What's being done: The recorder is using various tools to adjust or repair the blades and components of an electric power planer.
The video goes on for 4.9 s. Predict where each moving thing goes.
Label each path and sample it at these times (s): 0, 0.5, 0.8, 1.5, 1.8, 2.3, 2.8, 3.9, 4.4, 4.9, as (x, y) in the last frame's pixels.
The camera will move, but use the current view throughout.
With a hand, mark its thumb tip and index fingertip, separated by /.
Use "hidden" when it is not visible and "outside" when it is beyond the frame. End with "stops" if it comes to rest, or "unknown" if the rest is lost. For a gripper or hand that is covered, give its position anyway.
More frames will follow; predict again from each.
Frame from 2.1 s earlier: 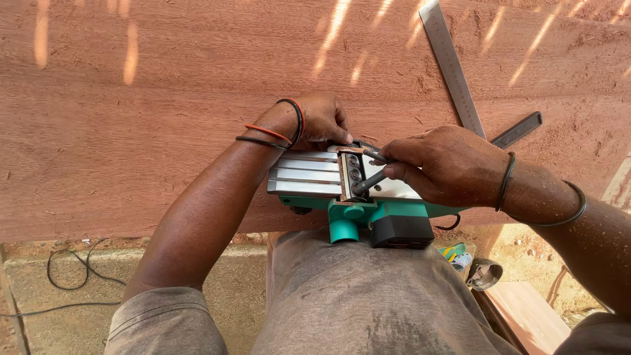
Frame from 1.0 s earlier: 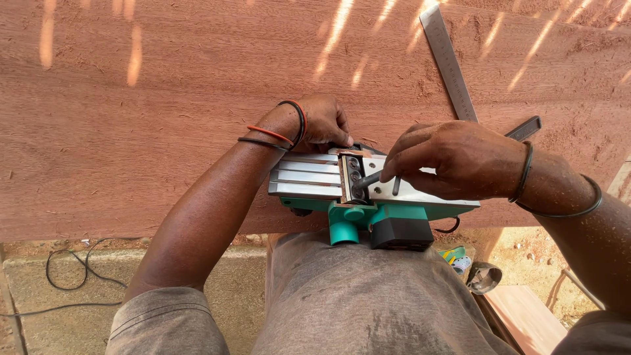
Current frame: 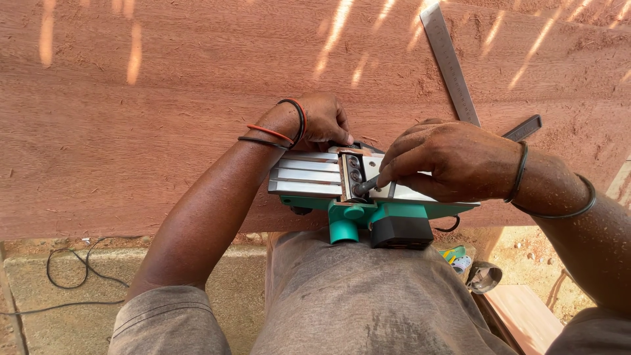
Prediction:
green electric planer: (365, 192) (364, 191) (364, 191) (365, 191) (365, 189) (364, 185) (353, 184) stops
T-handle socket wrench: (376, 181) (382, 177) (388, 176) (408, 171) (424, 105) (445, 107) stops
metal try square: (462, 100) (462, 100) (462, 100) (462, 100) (462, 100) (510, 108) (530, 223) (489, 220) stops
left hand: (350, 145)/(344, 143) (350, 144)/(344, 143) (350, 144)/(344, 144) (351, 143)/(341, 144) (349, 141)/(342, 141) (354, 141)/(340, 142) (344, 134)/(333, 134) (354, 137)/(339, 136) stops
right hand: (401, 185)/(384, 185) (398, 180)/(379, 163) (397, 178)/(384, 162) (403, 165)/(394, 159) (417, 95)/(420, 90) (460, 112)/(468, 103) (440, 176)/(427, 155) (422, 184)/(407, 165) stops

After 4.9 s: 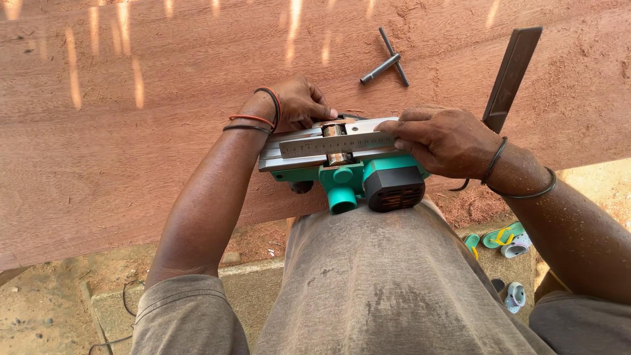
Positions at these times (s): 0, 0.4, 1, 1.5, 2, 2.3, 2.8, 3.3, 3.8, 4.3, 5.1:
metal try square: (377, 141) (378, 142) (379, 141) (381, 140) (371, 144) (373, 150) (378, 152) (378, 150) (380, 151) stops

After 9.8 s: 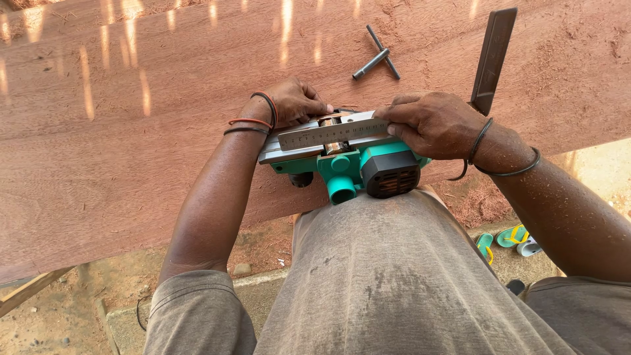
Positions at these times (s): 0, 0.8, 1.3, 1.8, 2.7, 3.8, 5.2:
metal try square: (373, 128) (374, 128) (375, 127) (374, 126) (370, 107) stops
right hand: (392, 131)/(382, 121) (393, 130)/(380, 119) (393, 130)/(381, 119) (394, 130)/(381, 118) (386, 110)/(378, 102) stops

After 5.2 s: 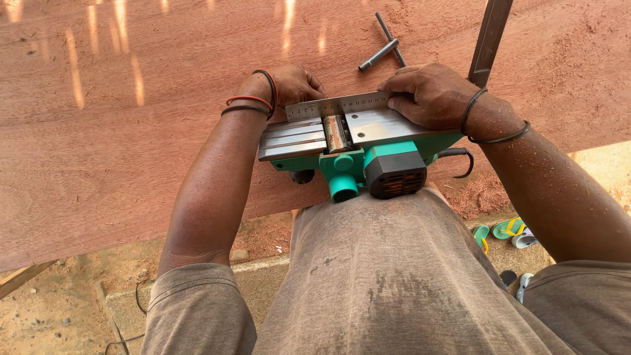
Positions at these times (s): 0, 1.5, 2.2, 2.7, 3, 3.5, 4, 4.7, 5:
green electric planer: (355, 152) (360, 151) (359, 163) (363, 163) stops
T-handle socket wrench: (387, 48) (387, 53) (352, 118) (342, 129) (343, 128) (332, 110) hidden hidden hidden
metal try square: (378, 101) (413, 36) stops
left hand: (326, 103)/(323, 102) (336, 105)/(337, 110) (346, 115)/(320, 127) (344, 115)/(316, 130) (342, 115)/(318, 128) stops
right hand: (391, 104)/(384, 95) (397, 40)/(408, 40) (388, 116)/(360, 112) (385, 126)/(350, 123) (383, 124)/(351, 122) (353, 113)/(338, 104) (347, 135)/(337, 127) (348, 141)/(342, 137) (347, 139)/(341, 135)

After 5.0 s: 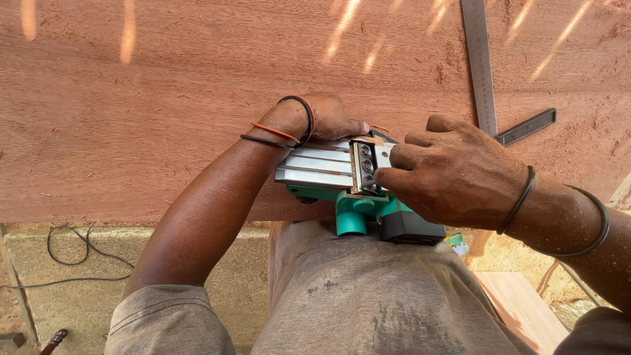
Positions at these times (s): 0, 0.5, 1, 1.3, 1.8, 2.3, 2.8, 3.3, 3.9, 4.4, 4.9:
T-handle socket wrench: hidden (381, 160) (395, 165) (452, 115) (430, 90) stops
metal try square: (484, 98) (484, 98) (484, 98) (484, 98) (486, 87) (478, 147) (474, 173) (473, 172) (474, 171) (468, 164) (426, 171)
right hand: (395, 189)/(389, 182) (402, 169)/(400, 157) (412, 166)/(408, 151) (466, 96)/(462, 84) (472, 94)/(511, 79) (489, 162)/(481, 139) (500, 180)/(485, 162) (499, 180)/(484, 161) (497, 180)/(484, 162) (480, 173)/(477, 159) (442, 181)/(436, 165)

